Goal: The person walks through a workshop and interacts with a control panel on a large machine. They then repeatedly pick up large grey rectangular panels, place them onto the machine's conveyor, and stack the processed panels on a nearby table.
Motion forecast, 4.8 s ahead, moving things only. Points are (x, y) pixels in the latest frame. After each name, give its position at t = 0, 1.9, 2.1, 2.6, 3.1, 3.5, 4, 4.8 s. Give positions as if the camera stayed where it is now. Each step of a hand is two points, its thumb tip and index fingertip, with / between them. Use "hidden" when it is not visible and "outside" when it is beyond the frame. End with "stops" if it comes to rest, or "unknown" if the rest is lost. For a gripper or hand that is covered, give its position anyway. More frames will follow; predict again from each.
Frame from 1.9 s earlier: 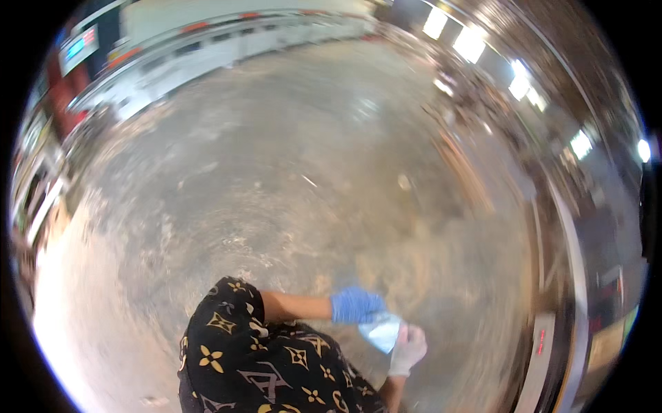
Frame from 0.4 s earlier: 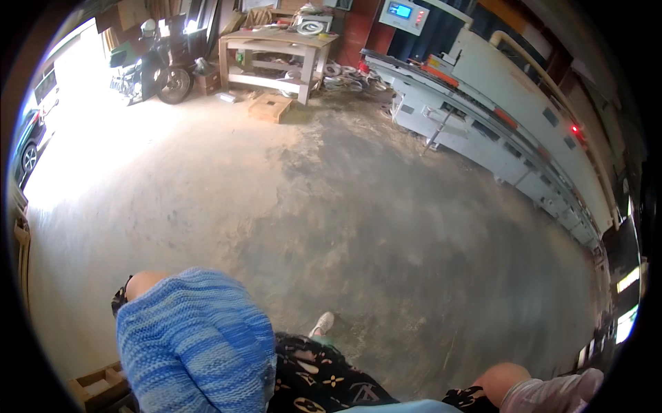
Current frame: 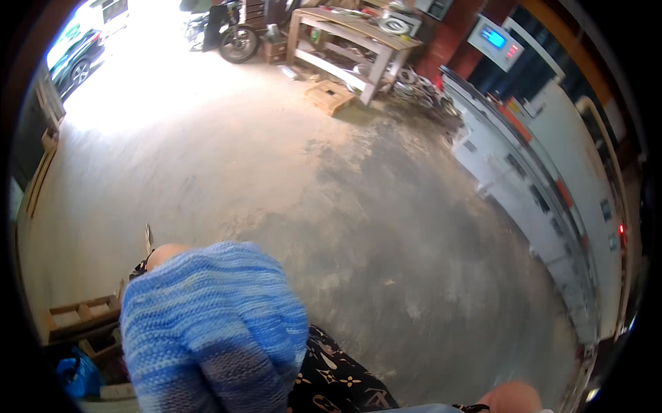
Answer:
left hand: outside (419, 54)/(421, 53) (419, 67)/(419, 66) (406, 71)/(407, 70) (423, 69)/(424, 68) (424, 72)/(425, 71) (426, 76)/(426, 75) (427, 77)/(427, 76)

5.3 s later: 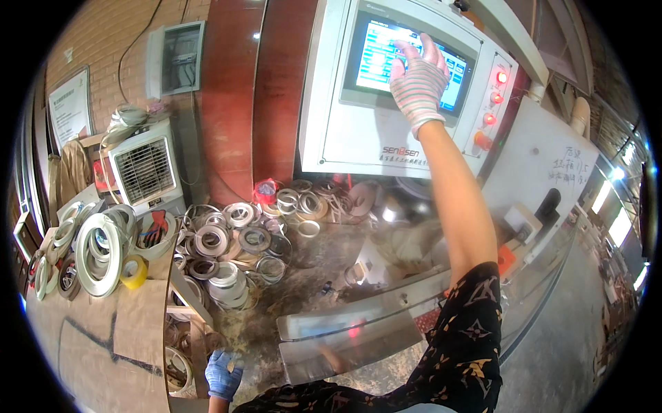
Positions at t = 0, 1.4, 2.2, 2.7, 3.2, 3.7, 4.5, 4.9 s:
left hand: (242, 365)/(237, 357) (213, 371)/(208, 361) outside/(291, 410) outside outside outside unknown
right hand: (401, 63)/(402, 44) (395, 72)/(398, 52) outside outside outside unknown

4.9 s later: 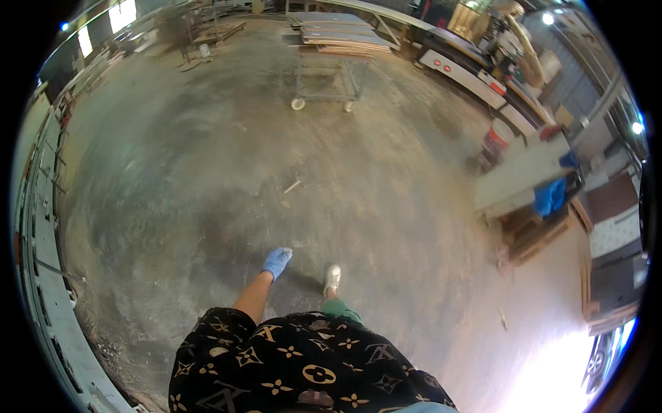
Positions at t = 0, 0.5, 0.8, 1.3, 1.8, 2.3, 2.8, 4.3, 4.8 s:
left hand: (289, 253)/(290, 254) (246, 260)/(241, 262) (220, 200)/(218, 205) (227, 116)/(225, 121) (207, 108)/(204, 112) (236, 48)/(235, 49) (230, 66)/(230, 68) (265, 25)/(264, 26) (265, 26)/(264, 28)
right hand: (402, 365)/(404, 365) (349, 153)/(351, 156) (318, 154)/(319, 157) (319, 101)/(320, 103) (279, 57)/(280, 59) (283, 65)/(284, 68) (278, 30)/(278, 32) (288, 9)/(288, 9) (296, 5)/(296, 6)

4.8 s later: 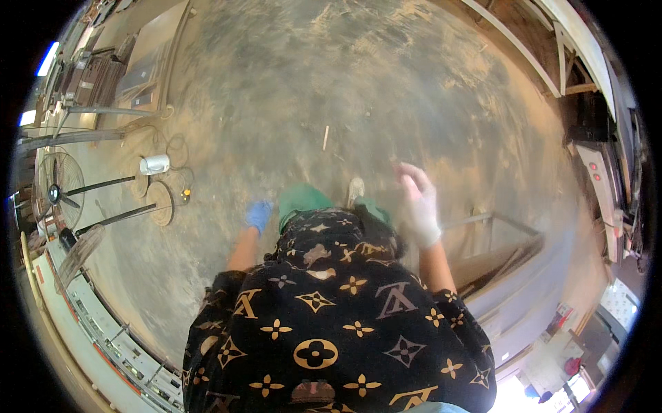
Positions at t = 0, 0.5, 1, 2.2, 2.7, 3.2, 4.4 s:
left hand: (271, 205)/(268, 203) (232, 155)/(231, 155) (242, 43)/(242, 44) outside outside outside (121, 8)/(121, 10)
right hand: (405, 178)/(401, 170) (342, 94)/(343, 90) (344, 37)/(346, 38) outside outside outside outside

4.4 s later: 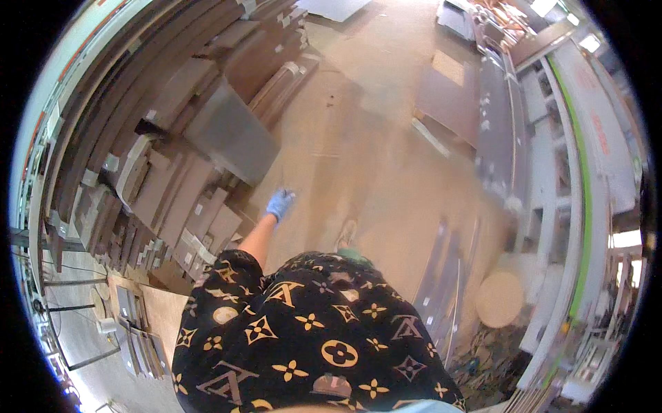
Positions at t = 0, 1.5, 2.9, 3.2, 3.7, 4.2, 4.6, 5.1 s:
left hand: (294, 200)/(292, 196) (343, 44)/(338, 47) outside outside outside outside outside outside
right hand: (399, 312)/(400, 312) (421, 22)/(420, 24) (423, 11)/(423, 13) (432, 11)/(432, 12) outside outside outside outside

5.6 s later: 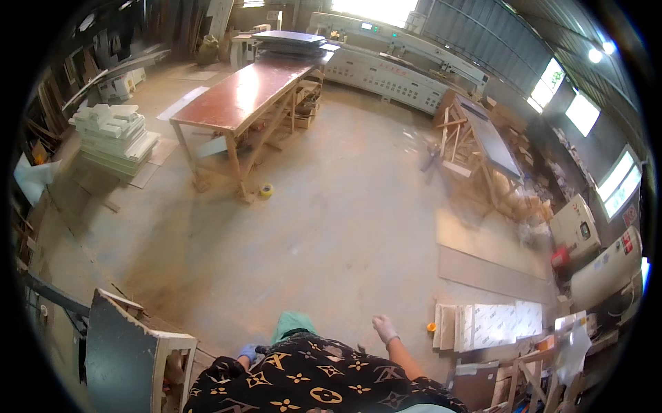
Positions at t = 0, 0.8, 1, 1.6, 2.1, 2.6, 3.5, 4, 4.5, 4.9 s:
left hand: (262, 350)/(261, 348) (311, 155)/(308, 157) (306, 178)/(302, 181) (327, 104)/(324, 106) (337, 101)/(335, 103) (333, 83)/(332, 85) (332, 74)/(331, 75) (353, 58)/(353, 59) (359, 63)/(358, 64) (359, 66)/(357, 67)
right hand: (372, 319)/(372, 318) (388, 226)/(389, 229) (388, 162)/(387, 165) (380, 149)/(381, 152) (384, 102)/(385, 105) (371, 89)/(371, 91) (378, 62)/(379, 63) (396, 64)/(398, 64) (404, 65)/(406, 65) (400, 67)/(403, 67)

